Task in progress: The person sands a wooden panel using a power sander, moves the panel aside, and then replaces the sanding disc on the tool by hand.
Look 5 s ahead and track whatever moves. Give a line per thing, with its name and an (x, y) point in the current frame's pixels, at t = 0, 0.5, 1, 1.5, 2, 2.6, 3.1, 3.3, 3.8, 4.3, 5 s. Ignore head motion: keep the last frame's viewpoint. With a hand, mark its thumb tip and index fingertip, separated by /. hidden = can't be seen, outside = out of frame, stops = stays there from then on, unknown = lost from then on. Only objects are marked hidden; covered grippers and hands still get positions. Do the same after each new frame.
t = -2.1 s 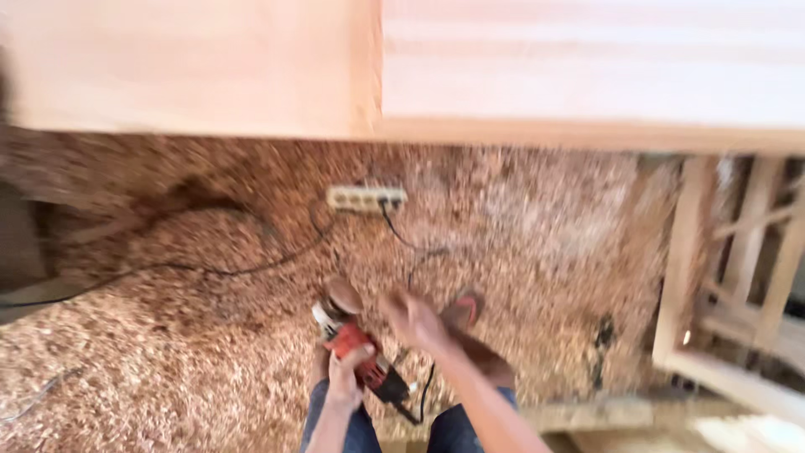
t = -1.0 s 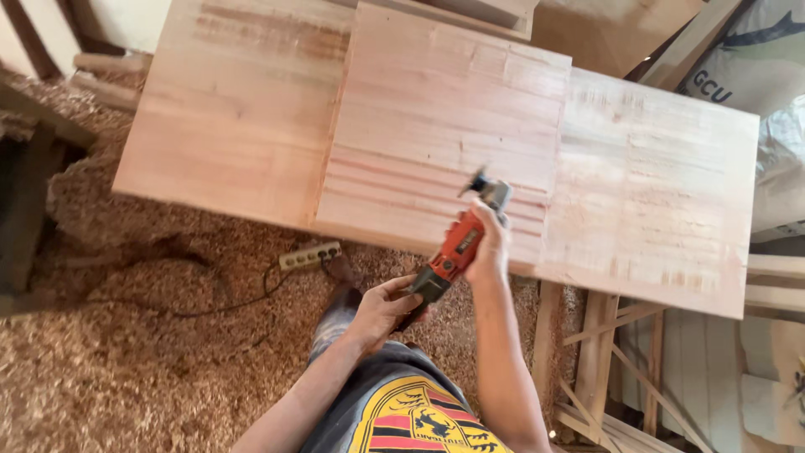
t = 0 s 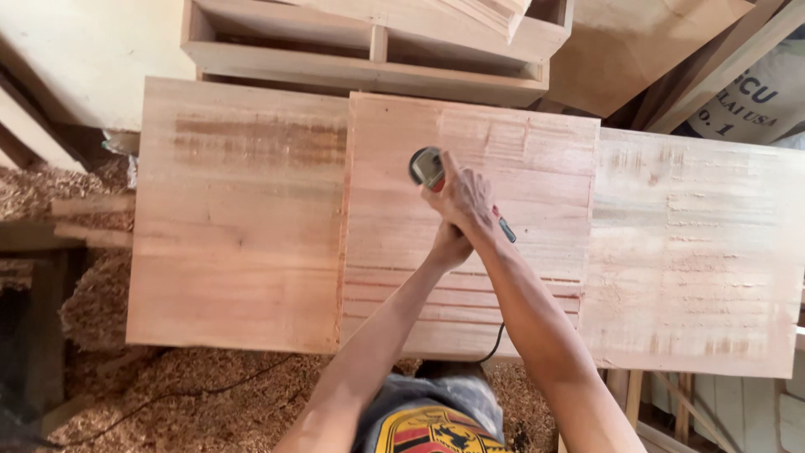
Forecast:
red power sander: (436, 177) (372, 126) (468, 118) (373, 108) (376, 107) (504, 116) (565, 126) (587, 134) (589, 137) (479, 114) (372, 118)
left hand: (485, 226)/(485, 206) (424, 159)/(405, 143) (508, 166)/(494, 147) (432, 139)/(414, 126) (437, 142)/(419, 129) (552, 162)/(533, 147) (598, 181)/(589, 168) (613, 193)/(604, 183) (604, 201)/(601, 191) (522, 164)/(513, 155) (437, 150)/(424, 143)
right hand: (425, 186)/(446, 154) (369, 142)/(383, 106) (452, 125)/(474, 95) (369, 121)/(383, 90) (376, 121)/(390, 90) (494, 121)/(516, 99) (558, 127)/(582, 107) (578, 135)/(606, 114) (576, 133)/(607, 117) (469, 111)/(495, 96) (364, 128)/(383, 99)

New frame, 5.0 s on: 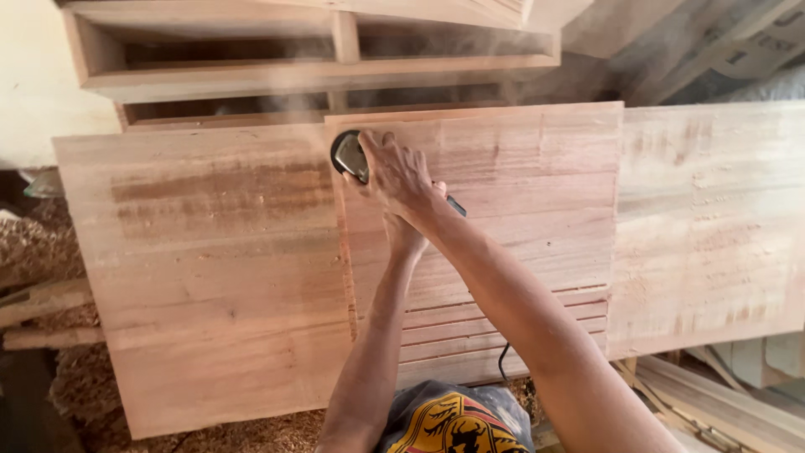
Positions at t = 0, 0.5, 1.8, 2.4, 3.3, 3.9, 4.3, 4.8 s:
red power sander: (356, 161) (502, 152) (467, 166) (367, 184) (601, 168) (566, 179) (415, 193) (397, 201)
left hand: (441, 189)/(422, 176) (559, 207)/(541, 192) unknown
right hand: (349, 177)/(365, 135) (491, 165)/(519, 134) (455, 180)/(484, 148) (362, 201)/(379, 160) (585, 176)/(618, 156) (552, 189)/(584, 167) (404, 211)/(429, 174) (390, 220)/(408, 182)

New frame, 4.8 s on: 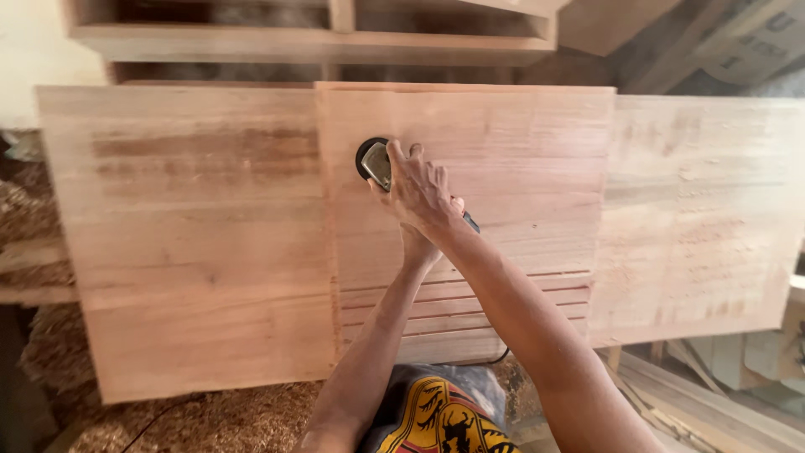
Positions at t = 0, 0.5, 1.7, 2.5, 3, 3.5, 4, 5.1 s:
red power sander: (380, 167) (522, 161) (413, 176) (490, 183) (615, 191) (542, 191) (374, 205) (560, 207)
right hand: (372, 186)/(392, 148) (511, 173)/(537, 147) (404, 193)/(428, 158) (479, 198)/(503, 167) (602, 199)/(629, 179) (534, 202)/(561, 181) (366, 222)/(386, 186) (554, 219)/(585, 196)

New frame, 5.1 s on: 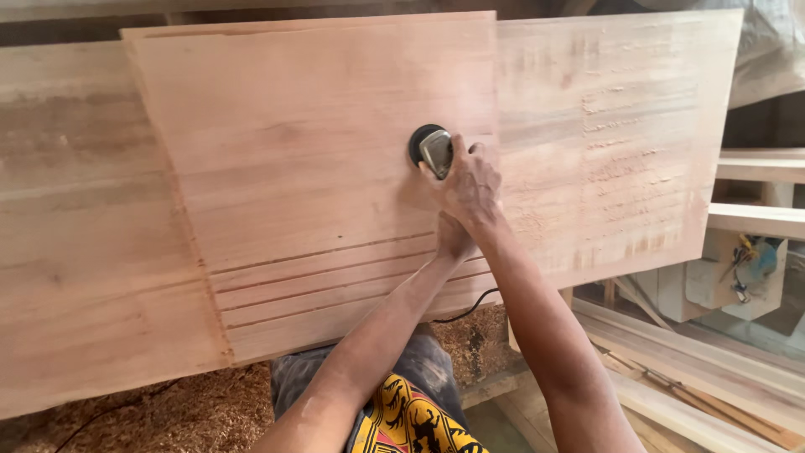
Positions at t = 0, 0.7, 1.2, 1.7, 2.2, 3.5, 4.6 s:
red power sander: (436, 155) (424, 167) (265, 187) (197, 214) (397, 185) (299, 208) (406, 203)
left hand: (487, 204)/(479, 191) (465, 223)/(463, 203) (334, 223)/(328, 203) (287, 229)/(275, 212) (454, 229)/(443, 213) (371, 247)/(363, 230) (461, 237)/(451, 219)
right hand: (422, 167)/(452, 138) (412, 179)/(442, 152) (250, 207)/(272, 166) (193, 233)/(203, 187) (383, 199)/(408, 168) (282, 227)/(309, 189) (392, 222)/(419, 191)

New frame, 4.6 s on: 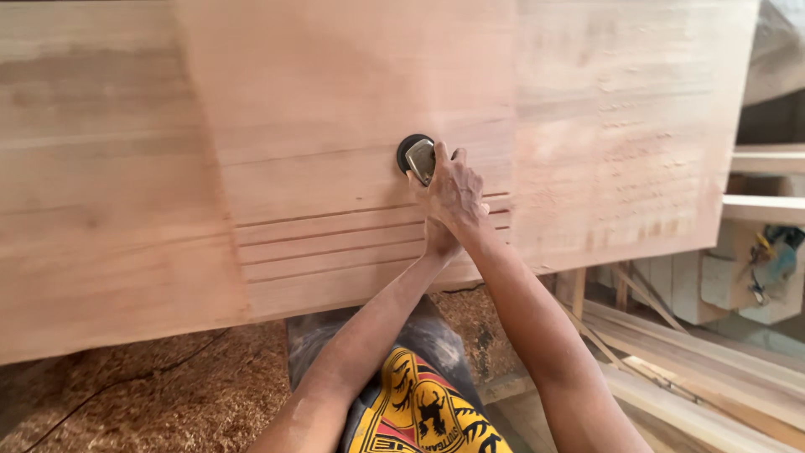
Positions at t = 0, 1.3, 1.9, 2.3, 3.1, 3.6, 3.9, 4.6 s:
red power sander: (423, 162) (303, 185) (263, 196) (372, 190) (515, 188) (388, 207) (287, 221) (298, 230)
left hand: (475, 200)/(466, 184) (377, 225)/(367, 215) (349, 229)/(340, 219) (440, 229)/(430, 215) (529, 247)/(524, 237) (441, 256)/(434, 237) (362, 259)/(355, 239) (373, 261)/(369, 241)
right hand: (409, 175)/(437, 147) (287, 202)/(315, 156) (247, 212)/(269, 166) (359, 201)/(387, 163) (507, 191)/(538, 175) (373, 219)/(406, 184) (272, 239)/(298, 195) (286, 250)/(302, 205)

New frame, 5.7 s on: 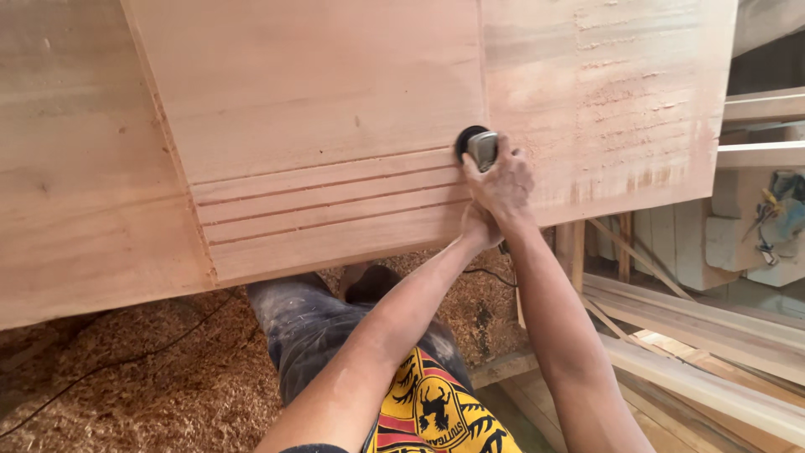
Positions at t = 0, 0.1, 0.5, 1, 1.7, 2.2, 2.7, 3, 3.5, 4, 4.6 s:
red power sander: (482, 152) (491, 153) (399, 167) (229, 193) (312, 194) (472, 177) (443, 185) (337, 202) (208, 234) (311, 218) (479, 200)
left hand: (508, 202)/(510, 185) (511, 214)/(505, 200) (448, 216)/(442, 208) (319, 217)/(309, 208) (400, 217)/(392, 207) (514, 225)/(507, 207) (488, 232)/(480, 213) (409, 242)/(379, 214) (296, 239)/(298, 238) (400, 244)/(392, 235) (513, 251)/(505, 236)
right hand: (468, 160)/(499, 135) (472, 160)/(508, 135) (382, 178)/(410, 147) (223, 213)/(231, 164) (302, 211)/(311, 166) (460, 189)/(488, 160) (431, 196)/(457, 168) (329, 215)/(349, 172) (210, 250)/(206, 203) (306, 239)/(313, 194) (466, 210)/(495, 184)

